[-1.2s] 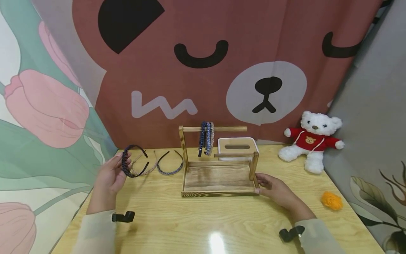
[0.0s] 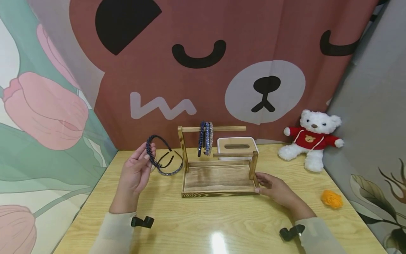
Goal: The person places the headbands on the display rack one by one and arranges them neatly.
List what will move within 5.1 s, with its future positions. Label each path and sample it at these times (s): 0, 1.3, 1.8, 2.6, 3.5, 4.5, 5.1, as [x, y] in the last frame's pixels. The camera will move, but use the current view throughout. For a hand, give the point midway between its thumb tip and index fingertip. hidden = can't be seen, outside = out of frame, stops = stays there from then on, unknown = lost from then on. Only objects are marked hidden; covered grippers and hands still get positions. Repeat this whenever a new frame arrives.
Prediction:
dark navy beaded headband: [153, 150] [167, 118] [183, 117] [195, 134] [200, 138] stops
left hand: [150, 149] [160, 113] [178, 110] [194, 128] [198, 131] [160, 162] [147, 170]

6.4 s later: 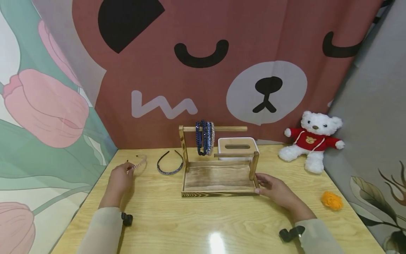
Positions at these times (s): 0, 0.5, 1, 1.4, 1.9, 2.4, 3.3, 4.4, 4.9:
thin pink beaded headband: [138, 165] [136, 153] [140, 149] [141, 138] [148, 119] [177, 113] [189, 133] [193, 136] [192, 138]
left hand: [135, 169] [135, 152] [139, 146] [139, 136] [148, 119] [177, 114] [191, 132] [194, 134] [179, 141]

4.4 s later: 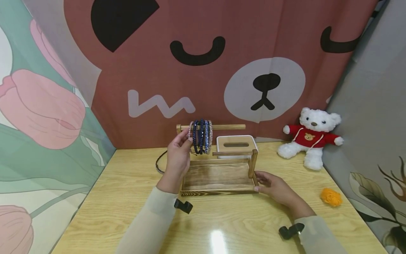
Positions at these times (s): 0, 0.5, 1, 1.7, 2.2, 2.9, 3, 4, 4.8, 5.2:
sparkly blue rhinestone headband: [159, 163] [159, 163] [159, 163] [165, 165] [164, 169] [154, 156] [154, 156] [142, 133] [166, 117] [177, 124]
left hand: [192, 133] [176, 140] [167, 164] [166, 173] [165, 176] [155, 157] [154, 156] [145, 134] [165, 120] [176, 127]

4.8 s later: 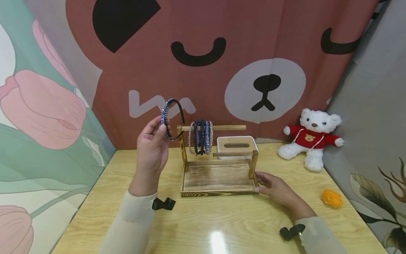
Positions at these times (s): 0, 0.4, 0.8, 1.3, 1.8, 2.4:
sparkly blue rhinestone headband: [167, 118] [177, 124] [182, 133] [183, 135] stops
left hand: [165, 121] [176, 127] [183, 134] [184, 136] stops

